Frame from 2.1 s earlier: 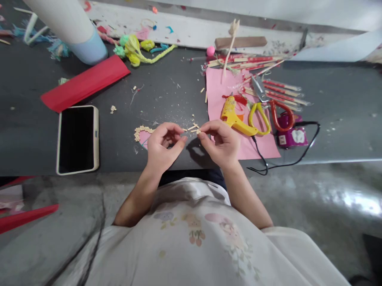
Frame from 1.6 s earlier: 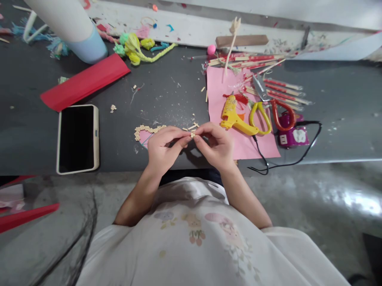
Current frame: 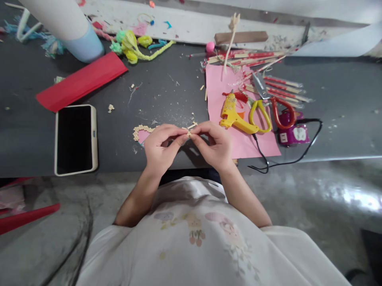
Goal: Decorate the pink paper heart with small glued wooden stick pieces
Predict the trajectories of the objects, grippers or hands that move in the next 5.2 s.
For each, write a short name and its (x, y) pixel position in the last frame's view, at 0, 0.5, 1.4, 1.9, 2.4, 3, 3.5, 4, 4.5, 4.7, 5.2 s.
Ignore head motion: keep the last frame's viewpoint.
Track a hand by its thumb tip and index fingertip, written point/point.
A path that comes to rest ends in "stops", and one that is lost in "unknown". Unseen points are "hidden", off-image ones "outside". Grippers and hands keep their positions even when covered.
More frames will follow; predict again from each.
yellow hot glue gun: (232, 114) (232, 114) (232, 114) (232, 114) (232, 114) (232, 113) (232, 113) (246, 124) (237, 140) (229, 145) (221, 146)
small glued cluster of wooden stick pieces: (189, 134) (188, 134) (192, 136) (192, 136) (192, 139) (189, 135) (189, 133) (188, 133) (181, 128) stops
left hand: (190, 136)/(189, 133) (190, 136)/(187, 136) (191, 137)/(192, 139) (193, 138)/(191, 139) (196, 141)/(189, 142) (190, 136)/(187, 137) (190, 135)/(186, 137) (190, 135)/(186, 136) (182, 128)/(179, 132) stops
right hand: (191, 136)/(191, 135) (192, 136)/(190, 136) (194, 138)/(189, 135) (194, 136)/(191, 136) (196, 138)/(191, 138) (235, 127)/(241, 112) (235, 126)/(237, 115) (240, 138)/(242, 127) (227, 155)/(219, 147) (221, 160)/(212, 153) (215, 163)/(207, 160)

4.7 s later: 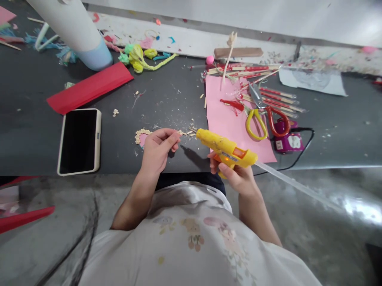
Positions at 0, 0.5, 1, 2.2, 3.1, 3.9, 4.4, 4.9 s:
yellow hot glue gun: (226, 149) (218, 151) (218, 151) (237, 146) (232, 118) (233, 121) stops
tiny wooden stick piece: hidden hidden hidden hidden hidden hidden (203, 118) (204, 126)
right hand: (218, 165)/(210, 158) (213, 167)/(205, 164) (212, 167)/(207, 167) (227, 157)/(221, 150) (231, 123)/(228, 118) (195, 117)/(194, 120) (201, 117)/(206, 117) (201, 129)/(213, 121)

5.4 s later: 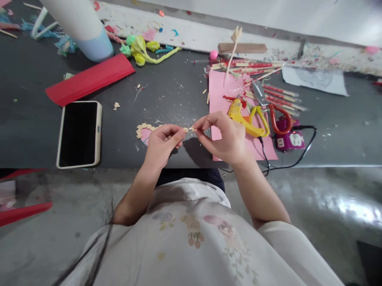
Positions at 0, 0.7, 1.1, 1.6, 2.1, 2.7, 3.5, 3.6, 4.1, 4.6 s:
small glued cluster of wooden stick pieces: (186, 130) (186, 130) (186, 130) (189, 132) (192, 137) (192, 139) (192, 139) (192, 139) (195, 134) (192, 135)
left hand: (187, 130)/(182, 132) (187, 130)/(183, 134) (187, 132)/(183, 135) (189, 132)/(184, 136) (194, 137)/(188, 140) (196, 138)/(189, 142) (196, 139)/(188, 143) (197, 140)/(189, 144) (193, 135)/(189, 138) (193, 137)/(190, 135)
right hand: (200, 132)/(202, 131) (197, 131)/(198, 135) (197, 131)/(198, 136) (197, 134)/(199, 137) (192, 137)/(190, 136) (193, 138)/(191, 140) (193, 139)/(193, 140) (193, 139)/(193, 141) (194, 137)/(194, 134) (192, 137)/(190, 136)

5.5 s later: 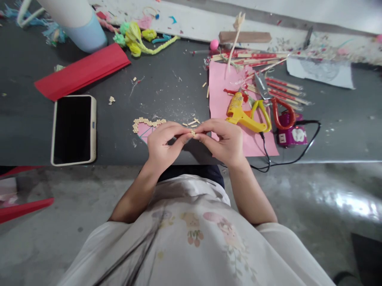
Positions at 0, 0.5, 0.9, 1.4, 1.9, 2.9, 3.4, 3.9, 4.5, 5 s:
yellow hot glue gun: (238, 110) (238, 110) (238, 110) (238, 110) (238, 110) (238, 110) (238, 110) (237, 111) (254, 109) (293, 113)
small glued cluster of wooden stick pieces: (193, 133) (192, 133) (192, 134) (191, 130) (189, 132) (181, 126) (184, 124) (192, 125) (195, 129) (195, 131)
left hand: (197, 139)/(193, 134) (194, 137)/(192, 133) (194, 137)/(190, 136) (190, 133)/(188, 130) (192, 134)/(188, 135) (181, 127)/(179, 129) (185, 125)/(181, 128) (194, 126)/(189, 128) (197, 132)/(191, 133) (198, 132)/(192, 133)
right hand: (194, 135)/(193, 136) (194, 134)/(192, 134) (193, 135)/(192, 136) (193, 132)/(190, 132) (194, 137)/(189, 133) (220, 135)/(216, 138) (258, 126)/(253, 129) (239, 124)/(245, 113) (253, 126)/(256, 110) (271, 127)/(273, 127)

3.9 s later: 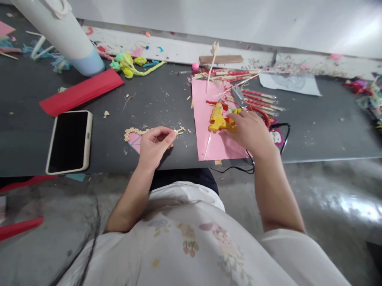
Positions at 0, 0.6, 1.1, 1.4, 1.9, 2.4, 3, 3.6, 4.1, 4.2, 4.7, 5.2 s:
yellow hot glue gun: (218, 119) (231, 116) (257, 117) (283, 108) (232, 131) (205, 140) (199, 138) (200, 138) (202, 138) (201, 138) (217, 132) (221, 118)
small glued cluster of wooden stick pieces: (175, 132) (179, 136) (179, 137) (179, 136) (173, 133) (166, 130) stops
left hand: (177, 133)/(174, 135) (180, 138)/(176, 140) (181, 138)/(177, 140) (181, 137)/(177, 139) (175, 135)/(172, 137) (167, 129)/(165, 134) stops
right hand: (222, 131)/(227, 120) (233, 131)/(234, 117) (244, 130)/(247, 130) (258, 123)/(256, 119) (225, 143)/(217, 142) (203, 153)/(197, 154) (199, 150)/(195, 156) (200, 149)/(197, 157) (201, 150)/(196, 156) (201, 150)/(196, 156) (211, 144)/(206, 144) (222, 131)/(227, 118)

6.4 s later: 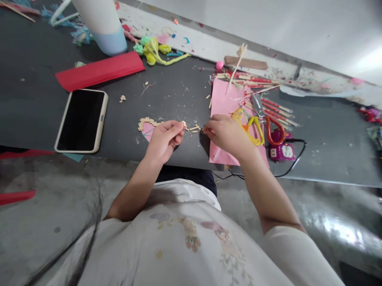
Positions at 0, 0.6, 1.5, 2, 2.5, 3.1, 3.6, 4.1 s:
tiny wooden stick piece: (203, 130) (211, 130) (185, 147) (190, 135) (188, 129) stops
right hand: (207, 130)/(206, 133) (213, 132)/(214, 128) (187, 146)/(188, 147) (194, 137)/(194, 137) (193, 131)/(195, 131) (196, 133)/(196, 126) (196, 133)/(199, 127) (197, 132)/(201, 131)

